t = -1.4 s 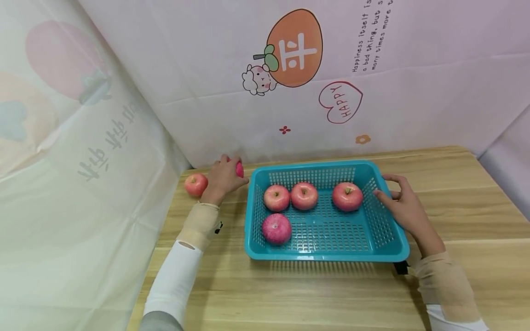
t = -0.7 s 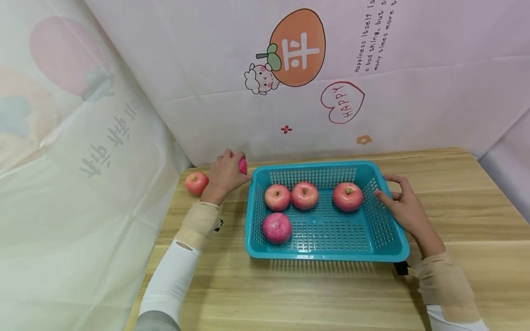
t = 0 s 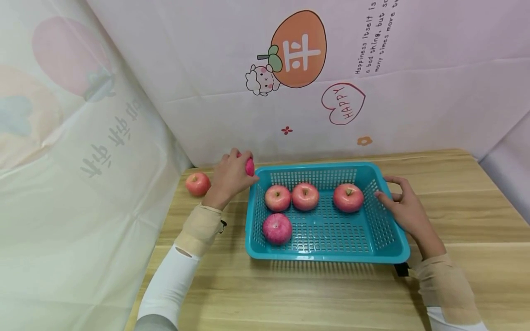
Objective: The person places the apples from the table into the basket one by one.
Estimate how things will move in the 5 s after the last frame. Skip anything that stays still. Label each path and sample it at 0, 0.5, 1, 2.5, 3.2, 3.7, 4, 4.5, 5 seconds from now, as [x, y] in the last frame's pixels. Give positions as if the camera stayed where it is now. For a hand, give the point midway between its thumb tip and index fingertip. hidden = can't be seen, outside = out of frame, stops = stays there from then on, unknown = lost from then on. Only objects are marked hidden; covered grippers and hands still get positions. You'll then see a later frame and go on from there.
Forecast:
deep magenta round fruit: [244, 166] [249, 168] [258, 171] [290, 174] [312, 186] [325, 198] [331, 203] [339, 208] [346, 216]
left hand: [259, 168] [265, 171] [274, 174] [308, 177] [328, 190] [341, 201] [346, 205] [355, 213] [361, 224]

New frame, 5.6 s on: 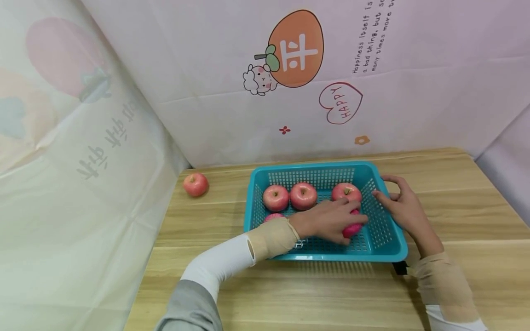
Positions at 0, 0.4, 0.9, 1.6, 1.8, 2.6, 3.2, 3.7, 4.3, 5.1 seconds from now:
left hand: [364, 232] [367, 236] [371, 238] [373, 240] [374, 240] [376, 238] [377, 233] [374, 222] [353, 210] [333, 195]

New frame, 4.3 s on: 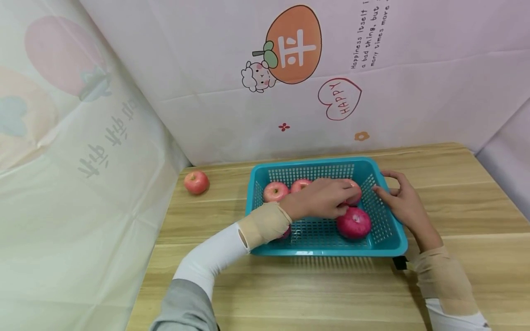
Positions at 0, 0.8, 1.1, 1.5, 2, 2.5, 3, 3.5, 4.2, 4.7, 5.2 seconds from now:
left hand: [353, 206] [333, 192] [328, 189] [319, 184] [306, 175] [290, 171] [278, 166] [270, 166] [257, 165] [245, 164] [241, 165]

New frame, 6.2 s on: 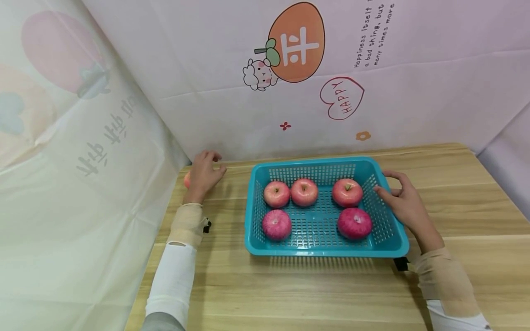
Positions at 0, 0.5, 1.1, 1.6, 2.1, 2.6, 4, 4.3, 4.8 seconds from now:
left hand: [227, 164] [222, 165] [219, 165] [215, 166] [211, 170] [209, 174] [211, 178] stops

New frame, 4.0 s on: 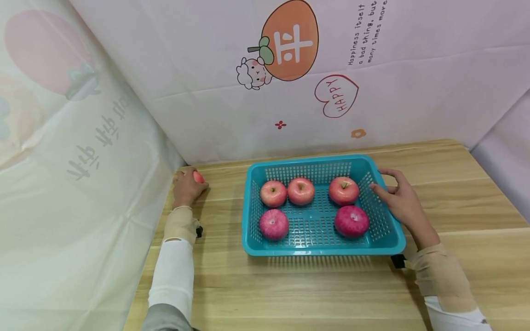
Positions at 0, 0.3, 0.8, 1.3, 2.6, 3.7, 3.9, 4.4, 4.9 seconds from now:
light red apple: [193, 178] [193, 178] [193, 179] [194, 178] [201, 172] [209, 171] [211, 170] [214, 170] [217, 168]
left hand: [206, 179] [206, 180] [206, 180] [207, 178] [217, 171] [224, 171] [226, 171] [230, 171] [234, 170]

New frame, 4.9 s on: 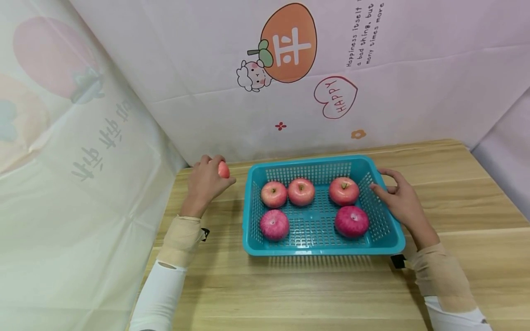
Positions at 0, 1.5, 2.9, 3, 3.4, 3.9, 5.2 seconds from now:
light red apple: [219, 170] [237, 168] [257, 166] [258, 166] [265, 165] [275, 168] [299, 180]
left hand: [234, 171] [253, 168] [273, 168] [275, 167] [281, 168] [294, 170] [315, 183]

